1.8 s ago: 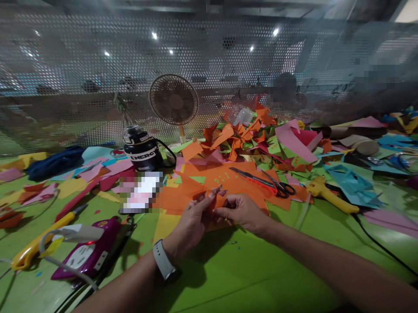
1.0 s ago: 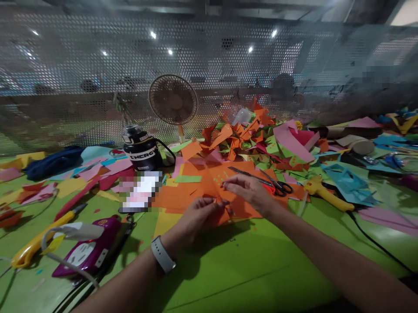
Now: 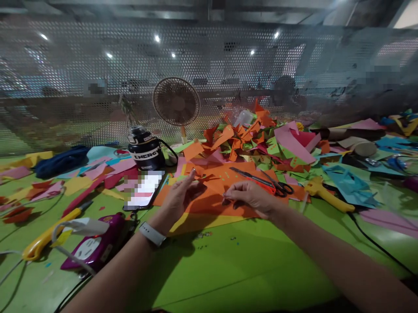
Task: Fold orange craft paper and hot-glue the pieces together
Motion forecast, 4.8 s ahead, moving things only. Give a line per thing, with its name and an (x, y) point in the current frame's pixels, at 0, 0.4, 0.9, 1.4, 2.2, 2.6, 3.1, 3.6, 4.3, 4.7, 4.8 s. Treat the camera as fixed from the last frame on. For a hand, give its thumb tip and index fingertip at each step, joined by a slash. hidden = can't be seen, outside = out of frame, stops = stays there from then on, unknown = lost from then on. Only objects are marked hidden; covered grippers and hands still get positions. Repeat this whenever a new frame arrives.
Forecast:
folded orange paper piece: (209, 190) (216, 189) (216, 185) stops
left hand: (199, 174)/(199, 180) (210, 185)/(209, 187) (215, 193)/(215, 197) (217, 191)/(220, 195) (217, 193)/(220, 197) (216, 194)/(220, 197) (217, 194)/(220, 198) (217, 194)/(221, 198) (217, 195)/(222, 198) (224, 200)/(226, 203) (224, 199)/(225, 203)
right hand: (223, 196)/(226, 200) (228, 199)/(216, 188) (221, 210)/(215, 208) (222, 197)/(225, 203) (222, 199)/(228, 206) stops

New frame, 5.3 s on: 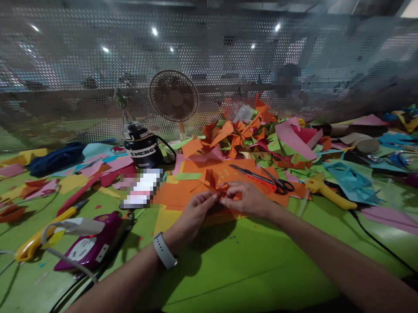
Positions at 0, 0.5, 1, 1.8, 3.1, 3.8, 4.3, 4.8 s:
left hand: (223, 196)/(225, 199) (215, 188)/(216, 188) (219, 192)/(221, 192) (220, 194)/(220, 192) (218, 191)/(217, 195) (217, 190)/(217, 195) (223, 196)/(218, 193) (220, 192)/(215, 194)
right hand: (221, 201)/(227, 208) (221, 188)/(225, 198) (220, 191)/(224, 201) (220, 193)/(224, 201) (217, 193)/(223, 202) (219, 189)/(221, 203) (220, 192)/(236, 199) (220, 197)/(233, 202)

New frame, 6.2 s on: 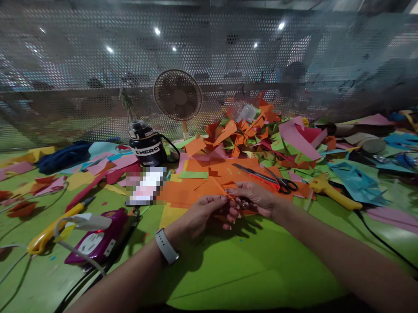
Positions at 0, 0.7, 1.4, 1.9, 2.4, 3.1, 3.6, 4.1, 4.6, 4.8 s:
folded orange paper piece: (221, 190) (223, 191) (222, 188) (221, 187) (221, 188) (224, 184) (226, 193) (224, 195) (215, 196) (215, 199)
left hand: (230, 198)/(235, 208) (231, 202)/(233, 214) (228, 196)/(234, 212) (232, 206)/(232, 215) (233, 204)/(228, 216) (226, 192)/(223, 197) (221, 194)/(219, 199) (216, 190)/(214, 193) (210, 190)/(209, 192) (207, 197)/(206, 191)
right hand: (226, 193)/(231, 199) (225, 197)/(227, 201) (223, 196)/(230, 200) (223, 197)/(230, 202) (226, 187)/(232, 198) (236, 171)/(237, 188) (231, 181)/(236, 186) (227, 185)/(235, 193) (225, 183)/(231, 197) (222, 186)/(231, 200)

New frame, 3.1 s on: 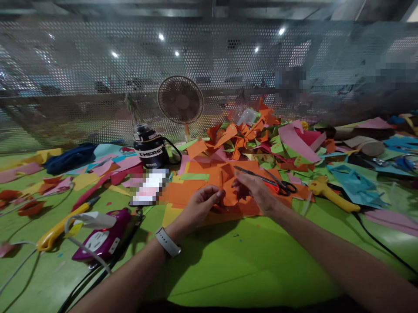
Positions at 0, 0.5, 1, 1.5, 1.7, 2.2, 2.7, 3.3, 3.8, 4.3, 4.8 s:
folded orange paper piece: (225, 185) (226, 194) (225, 196) (215, 197) (215, 199) stops
left hand: (226, 193)/(223, 198) (221, 195)/(219, 200) (217, 191)/(214, 194) (210, 191)/(210, 193) (208, 198)/(207, 192) (206, 193)/(206, 194) (204, 186)/(204, 194) (207, 189)/(204, 198) (207, 190)/(204, 198) (202, 185)/(203, 196) (200, 181)/(201, 199)
right hand: (235, 173)/(236, 189) (231, 182)/(236, 188) (227, 186)/(235, 194) (225, 184)/(232, 198) (223, 187)/(231, 201) (228, 179)/(225, 199) stops

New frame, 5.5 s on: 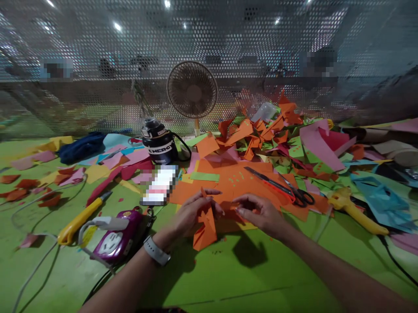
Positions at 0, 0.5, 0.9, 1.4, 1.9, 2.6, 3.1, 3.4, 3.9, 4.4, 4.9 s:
folded orange paper piece: (206, 226) (209, 234) (217, 211) (226, 211) (232, 204) (228, 204) (226, 205) (221, 205) (215, 203) (214, 206) (214, 206)
yellow hot glue gun: (349, 206) (349, 206) (349, 206) (349, 206) (337, 202) (346, 201) (306, 191) (247, 198) (249, 209) stops
left hand: (213, 198)/(219, 194) (218, 206)/(224, 209) (207, 190)/(217, 183) (214, 212)/(215, 212) (210, 210)/(212, 209) (213, 211)/(211, 202) (206, 213)/(211, 210) (205, 211)/(206, 213) (202, 209)/(201, 214) stops
right hand: (237, 210)/(232, 206) (217, 229)/(210, 230) (237, 209)/(225, 208) (242, 208)/(232, 208) (326, 199)/(318, 186) (349, 207)/(357, 201) (309, 213)/(307, 206) (245, 219)/(243, 220) (240, 226)/(242, 231) (238, 228)/(244, 237) (238, 227)/(247, 237)

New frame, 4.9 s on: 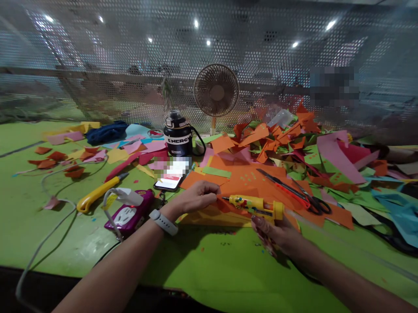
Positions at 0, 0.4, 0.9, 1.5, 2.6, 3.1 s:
right hand: (253, 217)/(259, 232) (253, 217)/(259, 235) (251, 218)/(259, 234) (250, 218)/(259, 236) (247, 221)/(259, 236) (249, 218)/(243, 209)

